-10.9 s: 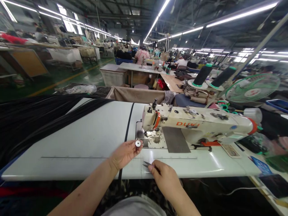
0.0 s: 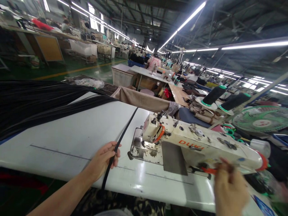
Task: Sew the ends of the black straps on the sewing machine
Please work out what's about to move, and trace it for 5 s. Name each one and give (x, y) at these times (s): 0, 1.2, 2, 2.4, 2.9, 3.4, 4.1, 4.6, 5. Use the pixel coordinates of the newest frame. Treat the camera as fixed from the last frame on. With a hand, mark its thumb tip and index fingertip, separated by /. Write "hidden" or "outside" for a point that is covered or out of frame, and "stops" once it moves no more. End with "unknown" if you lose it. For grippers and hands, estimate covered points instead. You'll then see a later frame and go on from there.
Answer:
metal thread snips: hidden (139, 144) (131, 184) hidden hidden hidden hidden hidden hidden
narrow black strap: (116, 150) (104, 146) (117, 151) (122, 155) (136, 156) (143, 155) stops
left hand: (117, 152)/(119, 146) (109, 148)/(108, 145) (118, 152)/(121, 148) (121, 151)/(127, 153) (126, 138)/(129, 134) (130, 146)/(135, 142) (135, 156)/(139, 142) (135, 141)/(139, 133) (138, 150)/(141, 140)
right hand: (220, 164)/(220, 159) (140, 149)/(141, 150) (126, 173)/(124, 175) (117, 182)/(112, 171) (137, 179)/(131, 168) (145, 172)/(140, 164) (145, 168)/(139, 160) (142, 166)/(138, 158) (142, 166)/(138, 157)

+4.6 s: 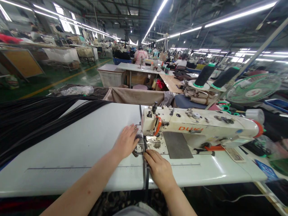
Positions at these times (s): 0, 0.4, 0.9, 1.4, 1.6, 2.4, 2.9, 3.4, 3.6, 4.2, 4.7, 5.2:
narrow black strap: (146, 150) (146, 150) (146, 150) (146, 148) (146, 149) (146, 148) (146, 147) (145, 147) (145, 146) (143, 138) (143, 132) (143, 126)
left hand: (137, 138)/(140, 129) (142, 146)/(143, 135) (141, 148)/(144, 138) (142, 148)/(144, 138) (140, 144)/(142, 136) (139, 147)/(135, 132) (138, 146)/(133, 130) (138, 143)/(135, 131) (138, 146)/(142, 141) (142, 153)/(146, 146) (142, 153)/(147, 147) (140, 152)/(146, 146)
right hand: (149, 160)/(143, 154) (149, 160)/(143, 152) (148, 159)/(143, 151) (150, 159)/(143, 151) (148, 163)/(144, 154) (147, 162)/(144, 155) (148, 162)/(144, 150) (149, 161)/(144, 151) (149, 161)/(144, 151) (147, 162)/(143, 151) (148, 161)/(144, 152) (154, 164)/(146, 152)

